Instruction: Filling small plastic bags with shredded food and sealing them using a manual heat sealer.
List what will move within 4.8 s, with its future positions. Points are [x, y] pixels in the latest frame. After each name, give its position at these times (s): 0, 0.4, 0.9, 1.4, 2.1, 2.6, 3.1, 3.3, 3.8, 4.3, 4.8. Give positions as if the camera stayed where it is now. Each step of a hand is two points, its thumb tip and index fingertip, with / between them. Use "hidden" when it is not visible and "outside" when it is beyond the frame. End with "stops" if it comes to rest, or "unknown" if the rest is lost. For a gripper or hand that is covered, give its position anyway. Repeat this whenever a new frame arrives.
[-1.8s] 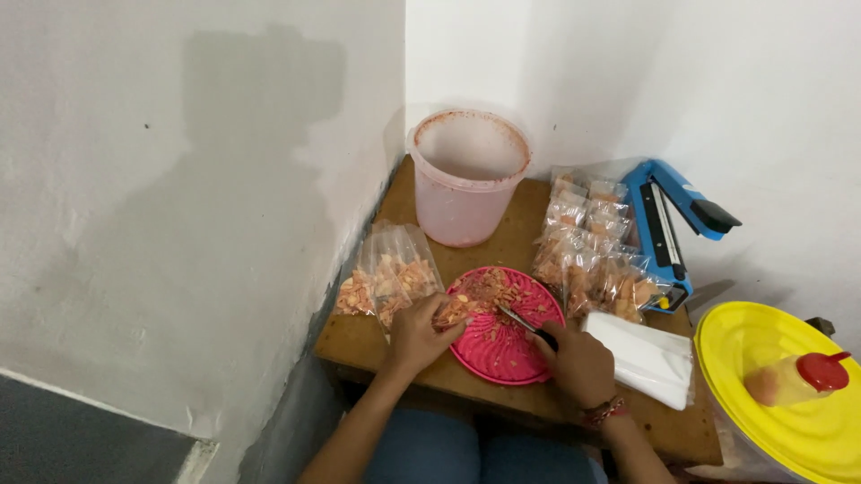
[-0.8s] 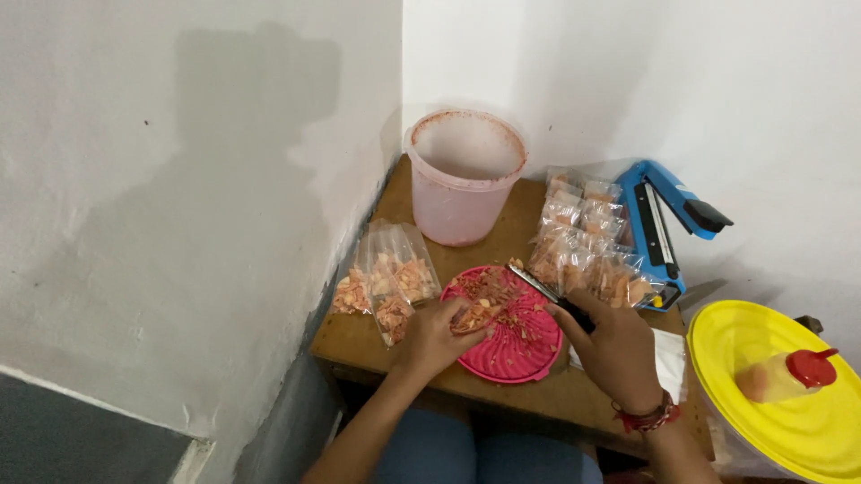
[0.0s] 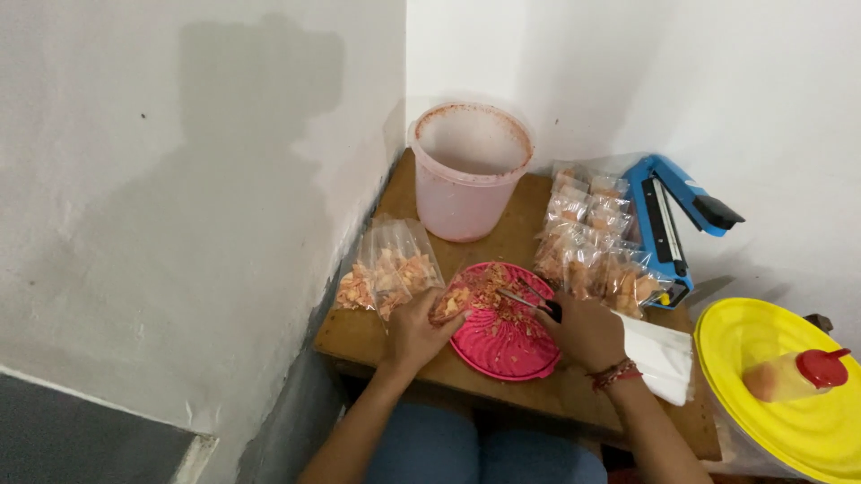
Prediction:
black-handled metal tongs: [533, 298] [523, 290] [524, 307] [535, 315] [551, 279] [555, 266] [506, 309] [508, 306] [530, 314] [551, 281] [555, 280]
left hand: [467, 316]/[451, 299] [461, 310]/[445, 293] [462, 313]/[447, 295] [466, 315]/[451, 298] [472, 321]/[457, 315] [464, 321]/[453, 303] [456, 310]/[442, 295] [458, 309]/[443, 296] [461, 314]/[446, 306] [468, 319]/[454, 303] [452, 308]/[436, 293]
right hand: [535, 312]/[553, 310] [523, 293]/[535, 290] [532, 317]/[536, 305] [541, 324]/[542, 314] [563, 291]/[578, 288] [567, 280]/[571, 267] [508, 319]/[535, 318] [509, 320]/[530, 316] [533, 326]/[543, 316] [555, 295]/[566, 287] [553, 293]/[571, 290]

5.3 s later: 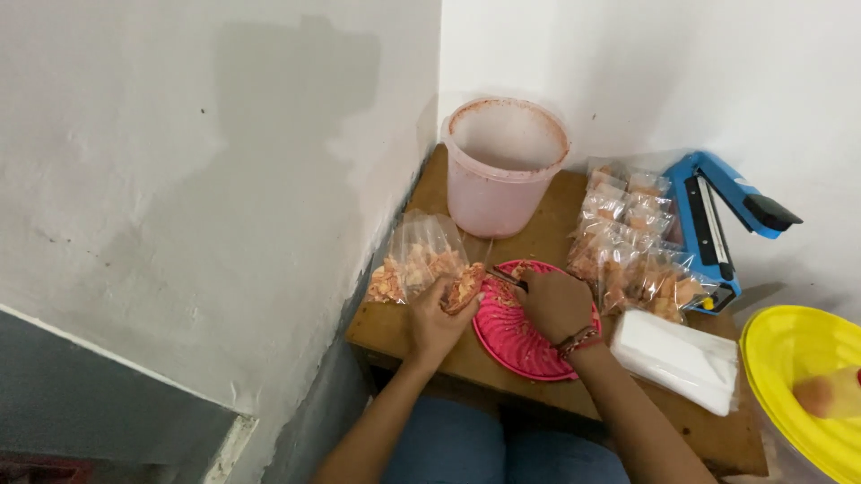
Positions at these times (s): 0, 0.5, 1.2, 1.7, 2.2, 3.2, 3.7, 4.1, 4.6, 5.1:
black-handled metal tongs: [509, 278] [512, 278] [552, 273] [544, 270] [571, 303] [606, 325] [612, 362] [583, 353] [583, 364] [581, 368]
right hand: [515, 288]/[527, 291] [524, 290]/[539, 291] [559, 282]/[561, 276] [549, 280]/[556, 273] [575, 314]/[584, 310] [605, 344]/[633, 353] [609, 380]/[632, 390] [579, 368]/[599, 371] [580, 379]/[600, 385] [579, 384]/[599, 395]

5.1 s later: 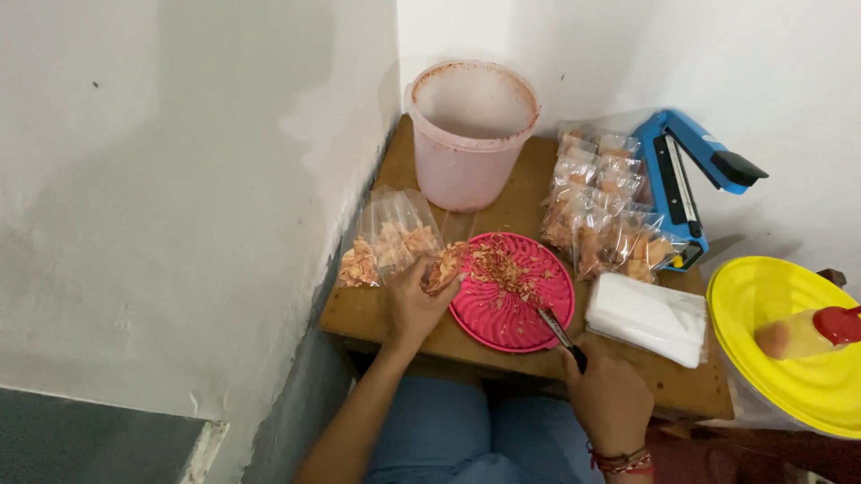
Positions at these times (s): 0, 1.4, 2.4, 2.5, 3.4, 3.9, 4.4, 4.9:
black-handled metal tongs: [562, 336] [524, 289] [580, 245] [577, 245] [535, 272] [534, 278] [575, 266] [554, 253]
small clear plastic bag of shredded food: [445, 261] [446, 265] [500, 274] [501, 271] [463, 270] [463, 268] [469, 273] [476, 274]
left hand: [461, 274]/[443, 270] [460, 279]/[443, 268] [511, 293]/[491, 272] [512, 292]/[495, 271] [472, 284]/[457, 272] [472, 283]/[457, 272] [479, 286]/[465, 271] [481, 290]/[466, 272]
right hand: [561, 352]/[580, 360] [525, 303]/[538, 304] [584, 256]/[597, 262] [579, 259]/[592, 261] [537, 285]/[555, 282] [538, 292]/[550, 286] [579, 276]/[586, 270] [556, 267]/[568, 262]

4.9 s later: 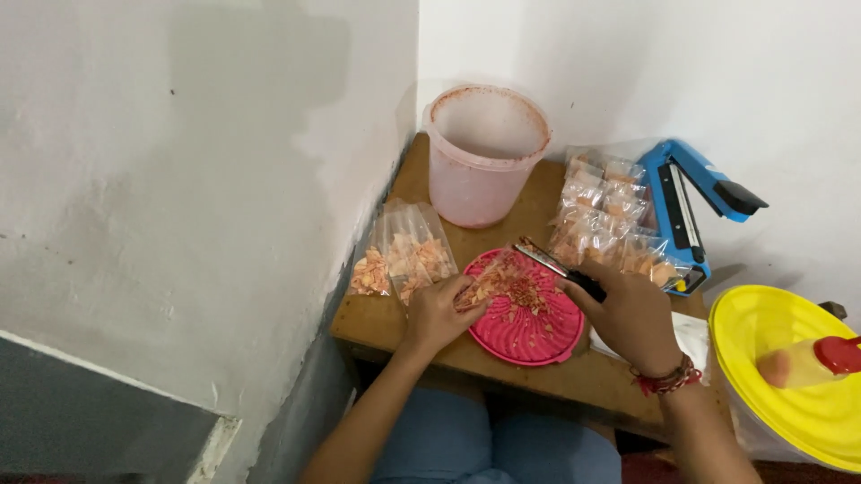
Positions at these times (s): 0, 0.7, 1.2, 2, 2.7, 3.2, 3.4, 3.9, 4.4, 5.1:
black-handled metal tongs: [560, 269] [564, 299] [522, 266] [533, 267] [545, 291] [542, 290] [522, 274] [540, 321] [537, 323] [555, 323]
small clear plastic bag of shredded food: [483, 286] [477, 282] [472, 273] stops
right hand: [561, 282]/[572, 278] [569, 308]/[583, 314] [527, 274]/[539, 277] [539, 274]/[551, 273] [556, 301]/[563, 292] [556, 300]/[559, 295] [528, 283]/[534, 278] [553, 331]/[556, 320] [546, 338]/[551, 326] [554, 340]/[578, 340]

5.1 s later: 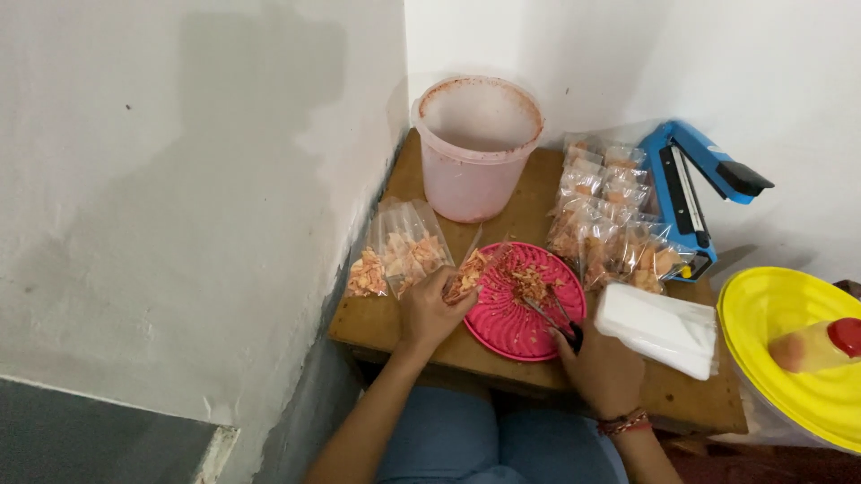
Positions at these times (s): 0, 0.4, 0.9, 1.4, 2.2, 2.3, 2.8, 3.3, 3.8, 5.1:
black-handled metal tongs: [556, 317] [543, 314] [544, 315] [593, 279] [543, 248] [572, 240] [564, 301] [539, 298] [524, 294] [563, 273]
right hand: [555, 334]/[580, 334] [547, 332]/[566, 332] [551, 332]/[562, 328] [602, 292]/[605, 291] [565, 255]/[597, 263] [590, 251]/[615, 246] [568, 314]/[594, 328] [541, 310]/[570, 321] [525, 310]/[553, 324] [573, 279]/[582, 294]

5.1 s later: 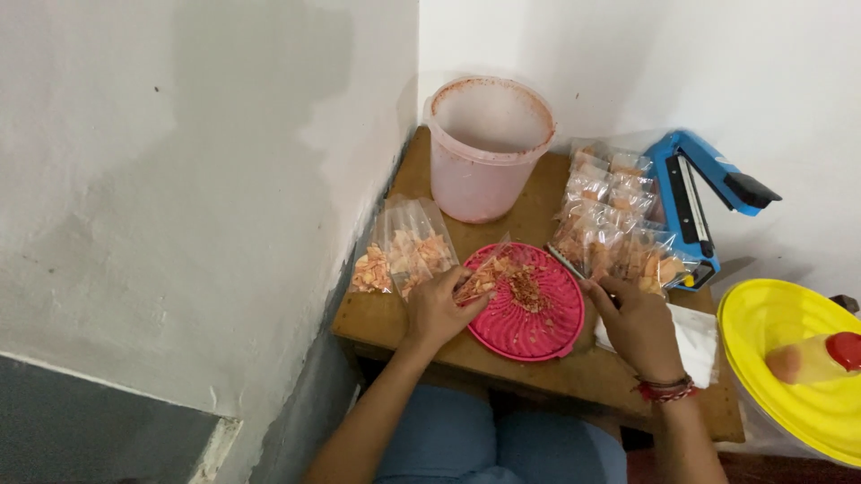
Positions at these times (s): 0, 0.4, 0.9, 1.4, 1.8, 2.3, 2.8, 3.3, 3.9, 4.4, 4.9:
black-handled metal tongs: [580, 276] [555, 262] [566, 303] [566, 316] [599, 349] stops
small clear plastic bag of shredded food: [483, 276] [485, 278] [480, 276] [499, 279] [547, 320] [547, 355] [544, 371] [545, 382] [545, 349] [540, 349] [545, 343]
left hand: [488, 295]/[472, 277] [489, 298]/[474, 277] [491, 296]/[470, 272] [508, 295]/[489, 264] [570, 355]/[559, 322] [553, 334]/[558, 322] [539, 335]/[548, 309] [526, 337]/[555, 333] [543, 331]/[545, 302] [537, 323]/[538, 317] [541, 328]/[543, 321]
right hand: [582, 282]/[589, 297] [556, 269]/[565, 274] [567, 305]/[584, 314] [555, 329]/[593, 294] [579, 312]/[576, 299] [583, 326]/[574, 320] [578, 337]/[575, 319] [588, 356]/[568, 340] [580, 339]/[573, 322] [579, 336]/[574, 315] [577, 336]/[575, 315]

